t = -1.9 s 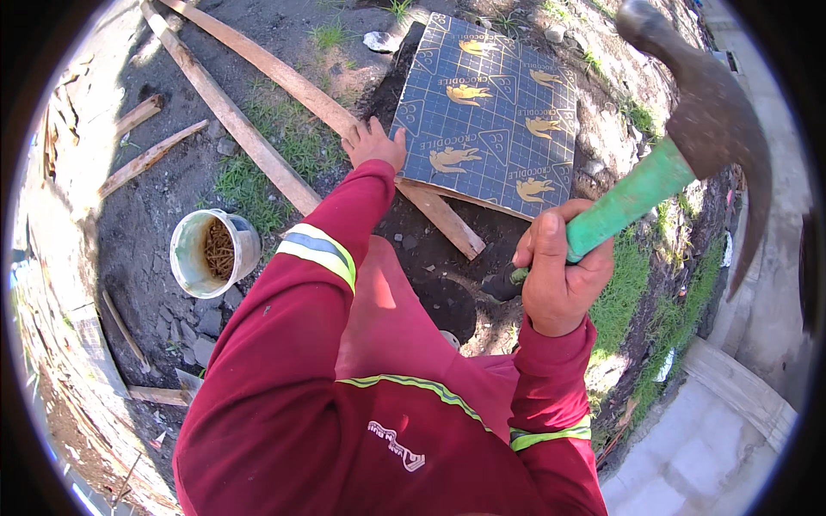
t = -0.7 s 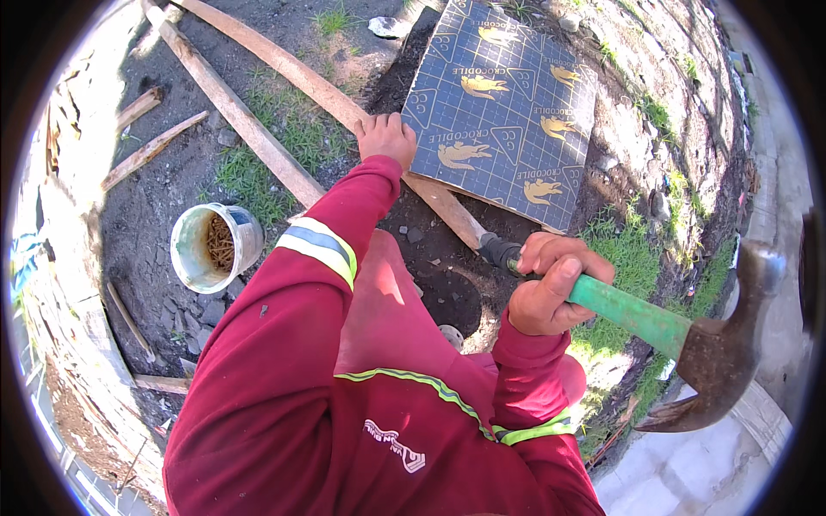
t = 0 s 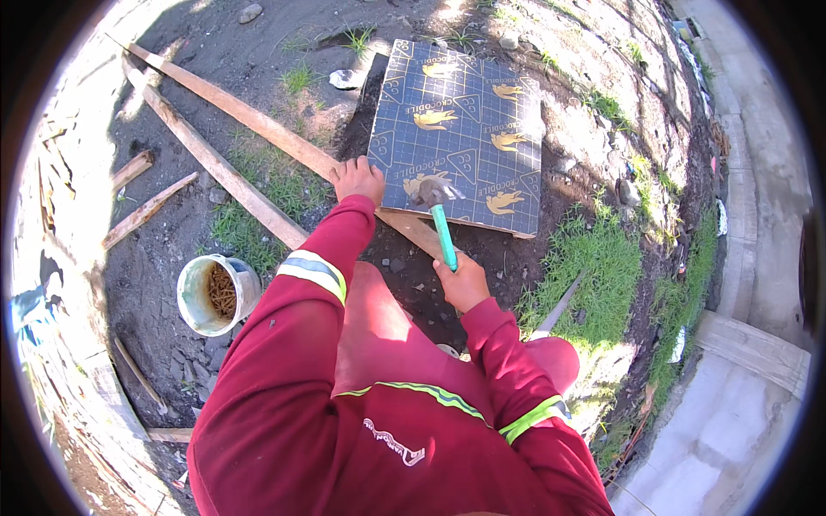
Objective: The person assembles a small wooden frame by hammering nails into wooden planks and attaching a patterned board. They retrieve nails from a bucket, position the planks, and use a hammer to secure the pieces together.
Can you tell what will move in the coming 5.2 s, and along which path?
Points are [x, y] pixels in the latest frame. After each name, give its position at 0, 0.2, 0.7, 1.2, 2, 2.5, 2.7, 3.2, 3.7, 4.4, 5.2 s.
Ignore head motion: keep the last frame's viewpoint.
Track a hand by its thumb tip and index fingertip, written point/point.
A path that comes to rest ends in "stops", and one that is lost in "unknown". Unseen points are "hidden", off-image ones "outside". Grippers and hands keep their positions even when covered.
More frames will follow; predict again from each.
claw hammer with green handle: [443, 232] [490, 254] [563, 256] [578, 265] [554, 255] [590, 264] [642, 265] [528, 287] [515, 259] [531, 249] [654, 319]
small nail: hidden hidden hidden hidden hidden hidden [477, 189] [487, 207] [484, 207] hidden hidden
left hand: [373, 167]/[363, 164] [364, 182]/[353, 166] [282, 383]/[279, 385] [265, 366]/[263, 367] [279, 353]/[275, 354] [355, 268]/[356, 263] [476, 198]/[476, 190] [491, 210]/[487, 204] [485, 213]/[484, 207] [458, 215]/[462, 194] [453, 217]/[463, 195]
right hand: [439, 261]/[446, 267] [472, 272]/[472, 282] [548, 254]/[540, 263] [563, 264]/[555, 273] [534, 257]/[528, 267] [569, 278]/[570, 285] [617, 286]/[620, 287] [517, 307]/[520, 309] [508, 277]/[511, 280] [524, 263]/[526, 269] [613, 283]/[607, 283]

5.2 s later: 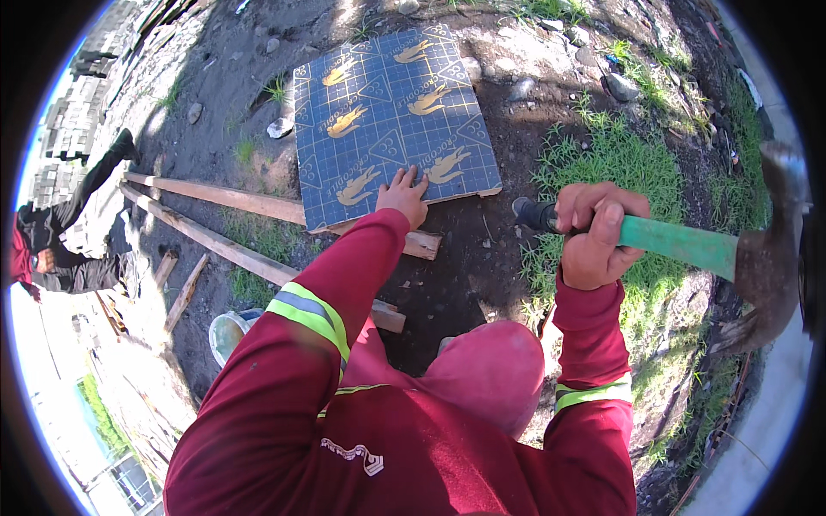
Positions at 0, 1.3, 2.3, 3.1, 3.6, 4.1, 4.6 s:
claw hammer with green handle: [671, 243] [487, 195] [397, 191] [405, 192] [539, 249] [499, 265] [446, 212]
small nail: hidden hidden hidden hidden [341, 223] [401, 186] [406, 187]
left hand: [419, 203]/[424, 176] [368, 261]/[370, 240] [337, 369]/[336, 367] [302, 411]/[296, 401] [338, 229]/[342, 216] [402, 184]/[401, 181] [408, 191]/[408, 187]
right hand: [581, 210]/[574, 213] [497, 223]/[505, 220] [412, 215]/[433, 208] [424, 219]/[442, 205] [530, 269]/[536, 279] [496, 288]/[504, 292] [451, 234]/[466, 237]

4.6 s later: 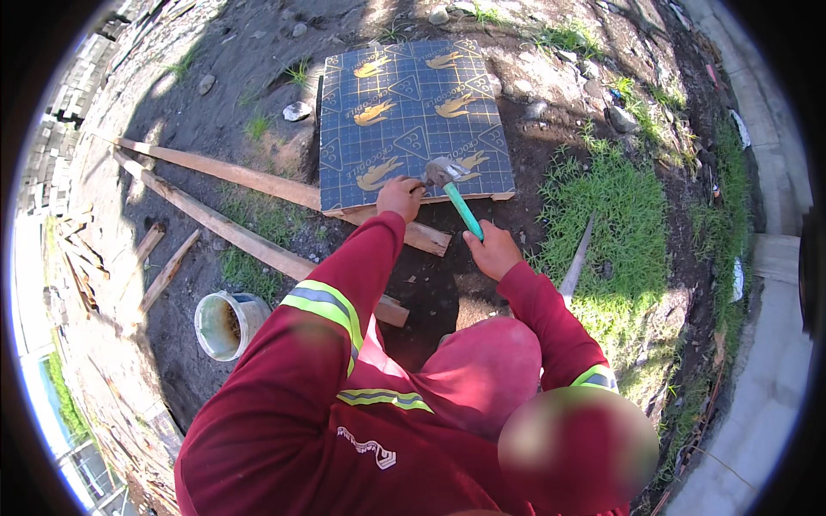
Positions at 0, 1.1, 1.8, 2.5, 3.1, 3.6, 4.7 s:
claw hammer with green handle: [463, 210] [551, 171] [531, 196] [472, 226] hidden hidden hidden
patterned board with wooden frame: [413, 124] [410, 121] [407, 119] [408, 115] [411, 116] [366, 169] [473, 126]
left hand: [421, 189]/[420, 185] [371, 222]/[384, 190] [371, 224]/[385, 189] [380, 222]/[381, 185] [390, 170]/[396, 181] [334, 201]/[346, 212] outside
right hand: [467, 231]/[479, 236] [514, 202]/[511, 211] [496, 209]/[497, 218] [477, 246]/[491, 251] [509, 354]/[519, 352] [436, 209]/[408, 153] [569, 87]/[588, 45]

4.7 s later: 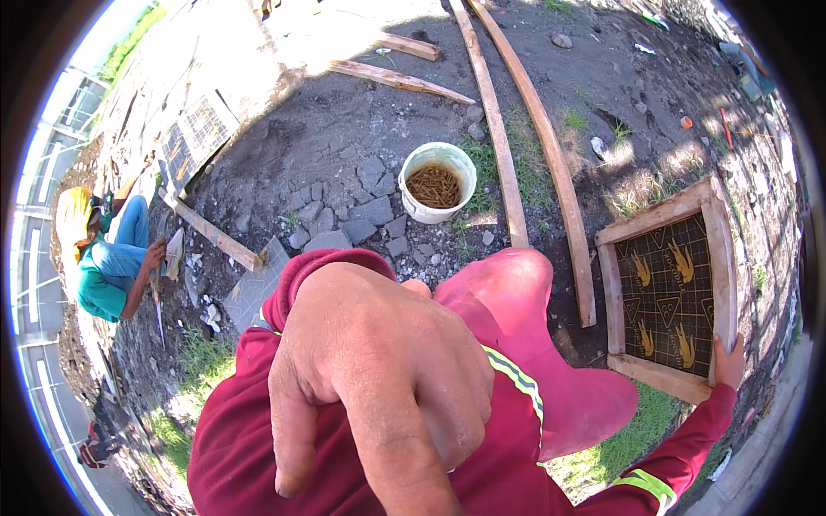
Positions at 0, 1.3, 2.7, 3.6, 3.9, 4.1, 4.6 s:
patterned board with wooden frame: [665, 294] [665, 297] [672, 293] [683, 295] [677, 301] [675, 296] [673, 294]
left hand: [294, 509]/outside [483, 153]/[474, 128] [552, 248]/[558, 211] [712, 228]/[714, 188] [717, 239]/[718, 197] [714, 235]/[719, 194] [472, 128]/[457, 96]
right hand: [718, 338]/[737, 332] [725, 345]/[739, 345] [721, 346]/[730, 353] [712, 318]/[725, 329] [714, 321]/[728, 328] [715, 322]/[731, 329] [716, 339]/[731, 344]

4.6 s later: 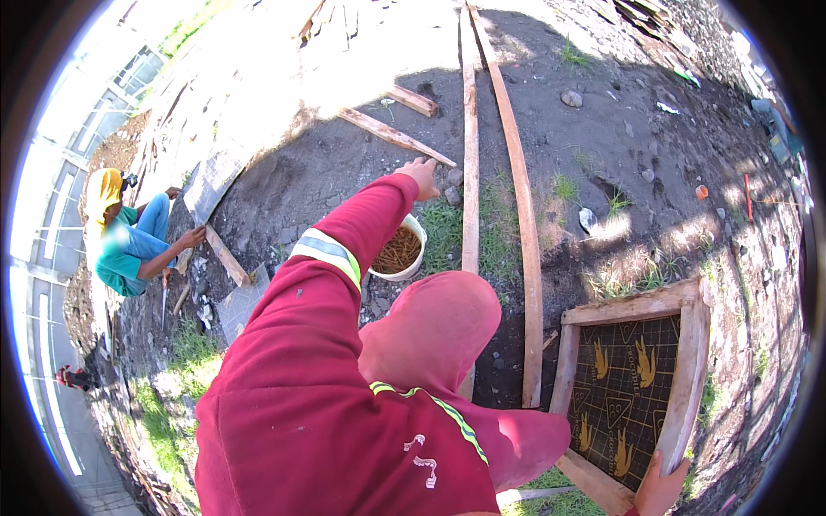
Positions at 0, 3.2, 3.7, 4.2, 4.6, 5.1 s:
patterned board with wooden frame: [626, 393] [621, 393] [613, 404] [613, 412] [617, 405] [624, 403]
short thick wooden plank: [405, 97] hidden [681, 422] [693, 416] [697, 439] [701, 430]
right hand: [662, 453]/[683, 457] [688, 419]/[679, 432] [690, 420]/[682, 424] [700, 439]/[697, 422] [656, 420]/[692, 417] [656, 418]/[686, 419]

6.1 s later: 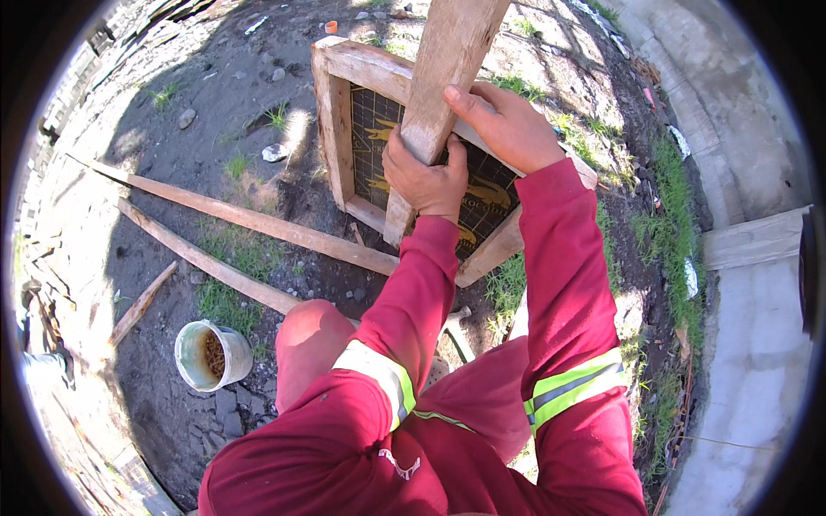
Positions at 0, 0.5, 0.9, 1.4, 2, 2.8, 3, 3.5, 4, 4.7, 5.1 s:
short thick wooden plank: [436, 97] [434, 100] [433, 97] [340, 110] [222, 118] [324, 210] [321, 226] [313, 237] [310, 234] [306, 234] [316, 236]
hand saw with orange handle: [520, 317] [520, 317] [520, 317] [520, 317] [520, 317] [585, 256] [535, 180] [334, 224] [332, 229] [335, 250] [330, 240]
left hand: [451, 136]/[396, 124] [447, 138]/[392, 128] [446, 140]/[392, 131] [371, 131]/[341, 108] [212, 105]/[221, 100] [314, 220]/[304, 217] [325, 226]/[315, 226] [331, 219]/[327, 231] [324, 211]/[318, 220] [319, 210]/[318, 217] [324, 217]/[317, 227]
right hand: [447, 97]/[464, 92] [450, 91]/[464, 95] [446, 96]/[462, 96] [450, 101]/[480, 77] [523, 295]/[538, 298] [563, 331]/[571, 325] [565, 268]/[568, 261] [380, 271]/[387, 274] [369, 272]/[375, 271] [389, 302]/[400, 299] [376, 286]/[388, 286]

